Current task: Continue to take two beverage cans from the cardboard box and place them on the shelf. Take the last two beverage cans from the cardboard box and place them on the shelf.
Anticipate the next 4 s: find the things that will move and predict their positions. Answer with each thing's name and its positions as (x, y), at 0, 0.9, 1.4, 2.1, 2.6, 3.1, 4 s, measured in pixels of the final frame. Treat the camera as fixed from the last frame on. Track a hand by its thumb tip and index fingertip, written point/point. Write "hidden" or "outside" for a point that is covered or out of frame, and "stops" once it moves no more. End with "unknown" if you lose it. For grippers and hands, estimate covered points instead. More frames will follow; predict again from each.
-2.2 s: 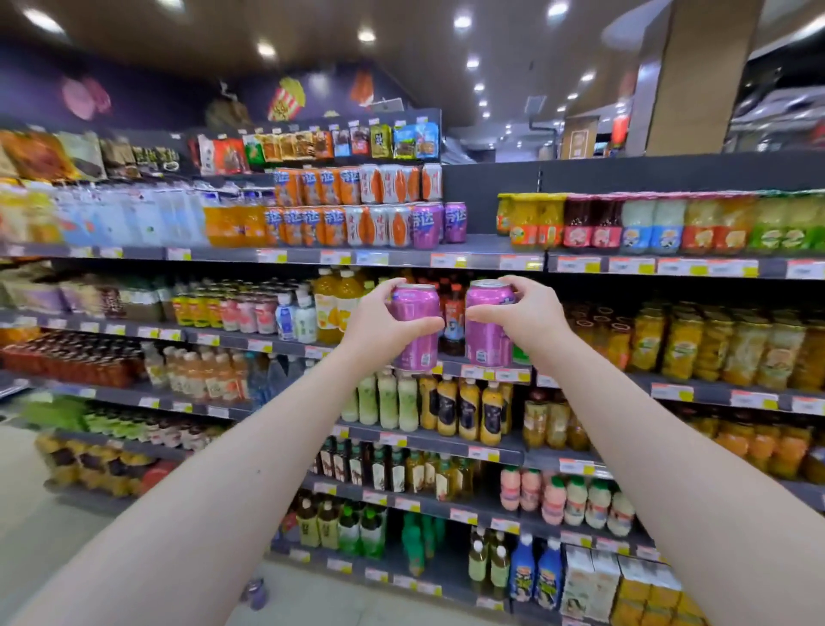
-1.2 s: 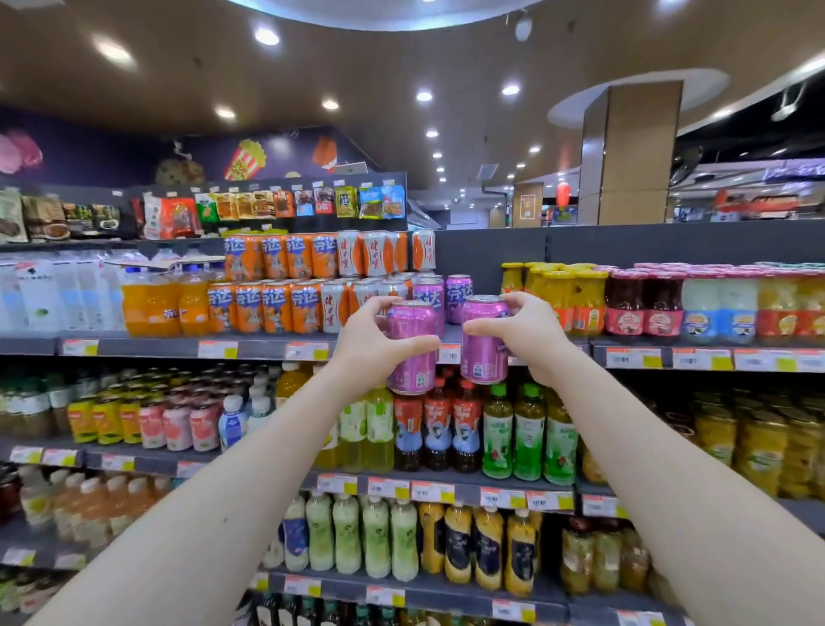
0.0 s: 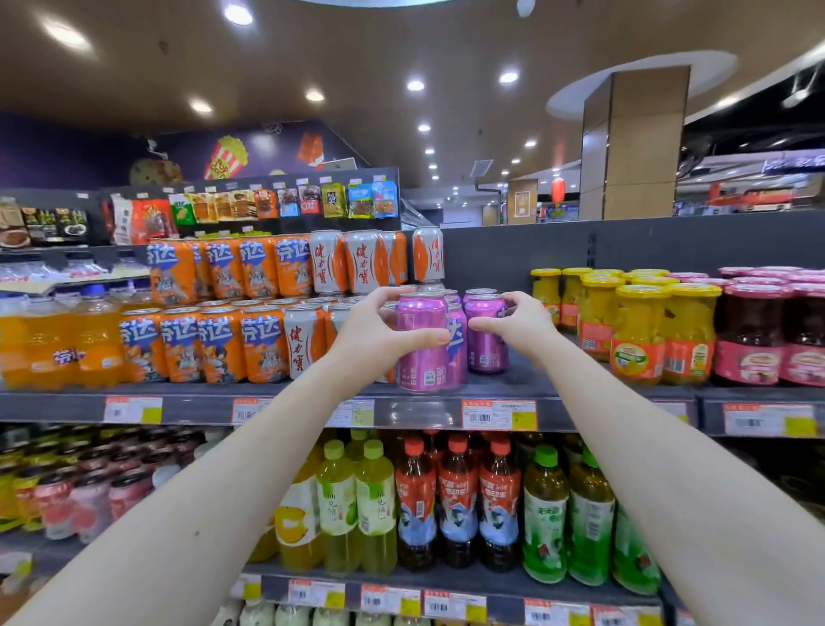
purple soda can: (421, 342) (474, 330) (494, 341) stops
left hand: (451, 333)/(418, 291) (502, 326)/(466, 281) (473, 301)/(447, 270) (434, 330)/(426, 303) (448, 354)/(437, 320) (466, 416)/(449, 357) unknown
right hand: (467, 321)/(497, 298) (455, 349)/(461, 310) (477, 356)/(499, 322) (477, 355)/(497, 329) (473, 359)/(494, 333) (532, 388)/(543, 349) unknown

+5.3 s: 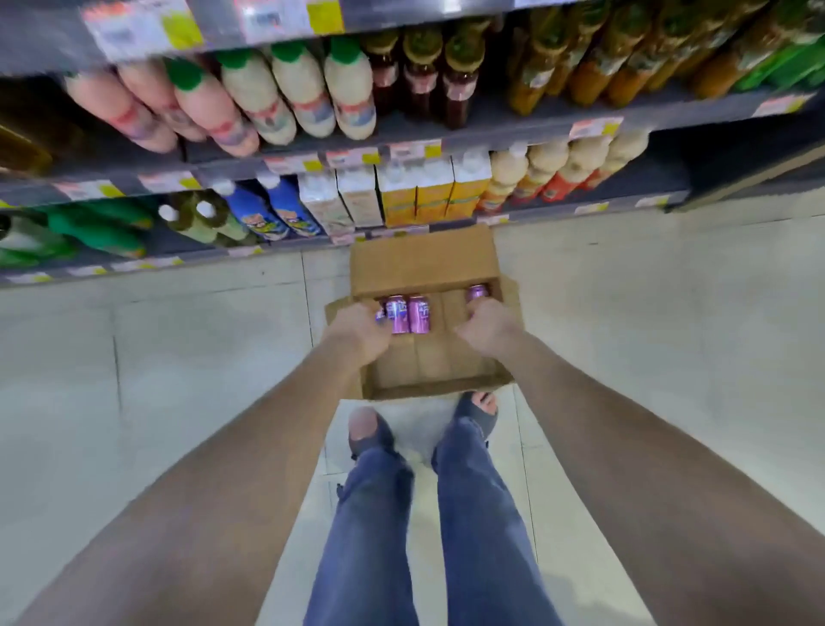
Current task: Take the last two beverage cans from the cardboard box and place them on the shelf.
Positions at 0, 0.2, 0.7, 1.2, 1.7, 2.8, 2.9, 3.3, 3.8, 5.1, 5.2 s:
purple soda can: (419, 314) (419, 314) (419, 314) (421, 316) (437, 317) hidden hidden hidden hidden hidden hidden
left hand: (386, 319)/(379, 327) (388, 326)/(384, 335) (401, 312)/(387, 303) (410, 315)/(385, 305) (416, 321)/(387, 304) unknown
right hand: (453, 324)/(468, 322) (451, 312)/(459, 318) (414, 312)/(432, 304) (408, 322)/(428, 312) (425, 326)/(444, 308) unknown

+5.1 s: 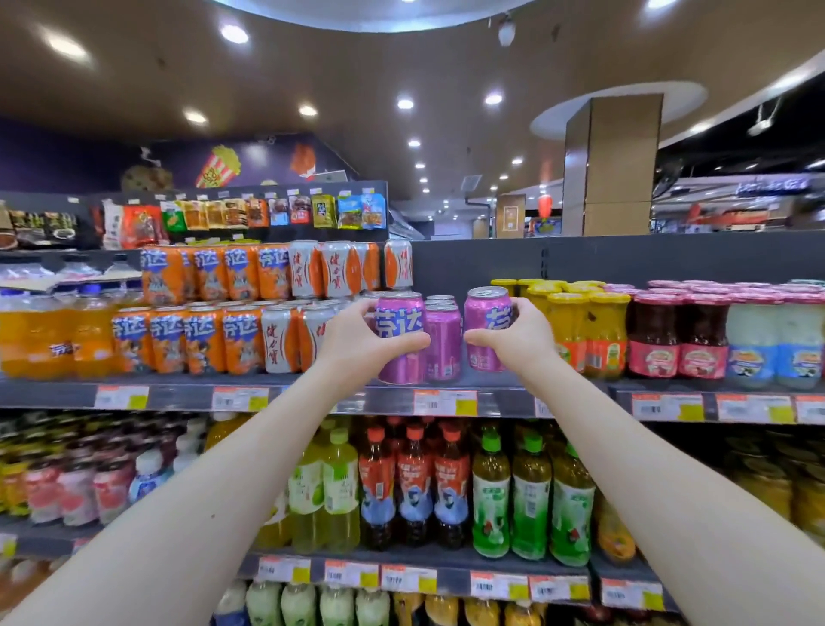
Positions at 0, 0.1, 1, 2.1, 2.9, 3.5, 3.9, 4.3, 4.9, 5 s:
purple soda can: (400, 337) (400, 331) (412, 322) (411, 331) (440, 347) (464, 332) (477, 320) (481, 339) stops
left hand: (431, 338)/(400, 314) (430, 329)/(398, 307) (434, 321)/(413, 297) (433, 327)/(414, 305) (463, 351)/(445, 321) (479, 331)/(461, 309) (468, 299)/(437, 284) (442, 306)/(432, 297) (419, 319)/(420, 305) (418, 320)/(419, 305)
right hand: (460, 333)/(492, 308) (466, 328)/(495, 306) (469, 355)/(490, 324) (471, 341)/(497, 322) (466, 376)/(455, 341) (452, 357)/(470, 322) (467, 343)/(476, 312) (470, 356)/(481, 333) (471, 353)/(483, 321) (470, 352)/(480, 323)

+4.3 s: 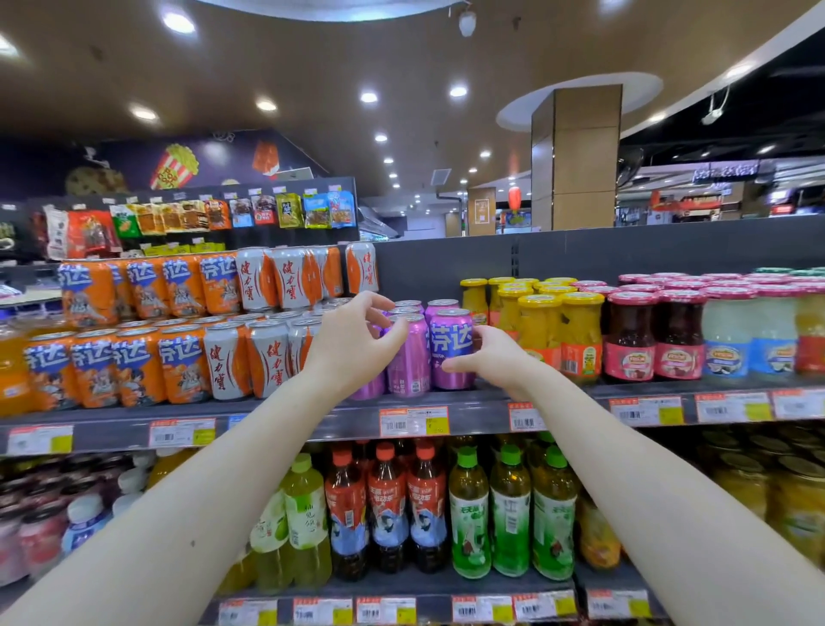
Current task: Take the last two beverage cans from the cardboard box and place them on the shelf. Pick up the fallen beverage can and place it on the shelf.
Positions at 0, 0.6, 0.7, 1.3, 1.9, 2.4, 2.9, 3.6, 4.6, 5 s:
left hand: (405, 317)/(393, 307) (380, 333)/(381, 317) (379, 334)/(379, 318) (394, 361)/(394, 335) (489, 498)/(477, 445) outside outside outside outside outside
right hand: (440, 368)/(451, 341) (441, 363)/(453, 328) (441, 363)/(451, 330) (461, 372)/(467, 355) (582, 503)/(569, 451) outside outside outside outside outside

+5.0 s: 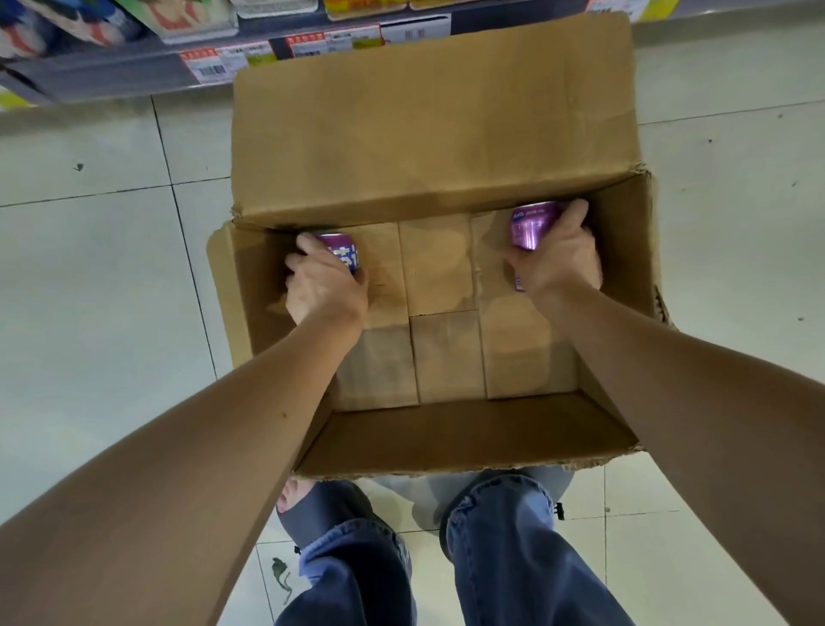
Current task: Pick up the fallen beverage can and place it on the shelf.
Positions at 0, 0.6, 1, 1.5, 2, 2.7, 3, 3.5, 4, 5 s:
purple soda can: (536, 241) (509, 273) hidden hidden hidden hidden hidden hidden hidden hidden
left hand: (361, 269)/(308, 250) (377, 261)/(295, 218) unknown
right hand: (505, 251)/(560, 220) (466, 297)/(528, 227) unknown

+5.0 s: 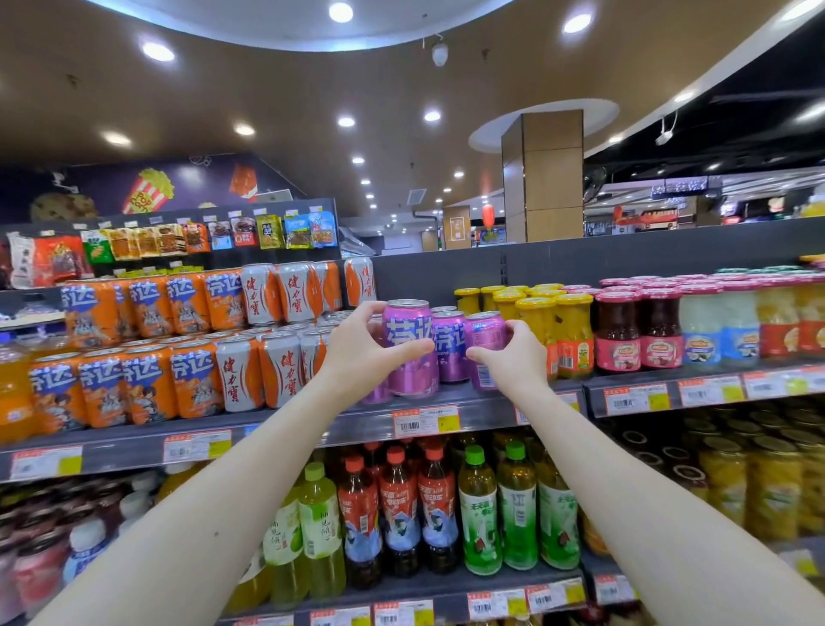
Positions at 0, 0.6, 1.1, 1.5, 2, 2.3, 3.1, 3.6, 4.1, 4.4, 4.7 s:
purple soda can: (410, 347) (415, 340) (421, 340) (435, 334) (487, 326) (507, 336) (502, 347) (499, 349) (495, 348) stops
purple soda can: (487, 350) (471, 354) (460, 356) stops
left hand: (433, 341)/(403, 310) (438, 335)/(409, 304) (444, 334)/(412, 303) (458, 325)/(425, 298) (517, 326)/(480, 295) (481, 311)/(452, 284) (457, 321)/(444, 301) (453, 319)/(446, 302) (456, 316)/(448, 300) (451, 308)/(443, 293) (439, 305)/(433, 291)
right hand: (466, 347)/(498, 324) (454, 351)/(485, 326) (443, 354)/(472, 327) (483, 339)/(493, 317) (470, 342)/(495, 318) (486, 348)/(516, 330) (484, 354)/(519, 338) (482, 354)/(514, 344) (486, 364)/(512, 343) (479, 360)/(506, 344) (495, 334)/(509, 313)

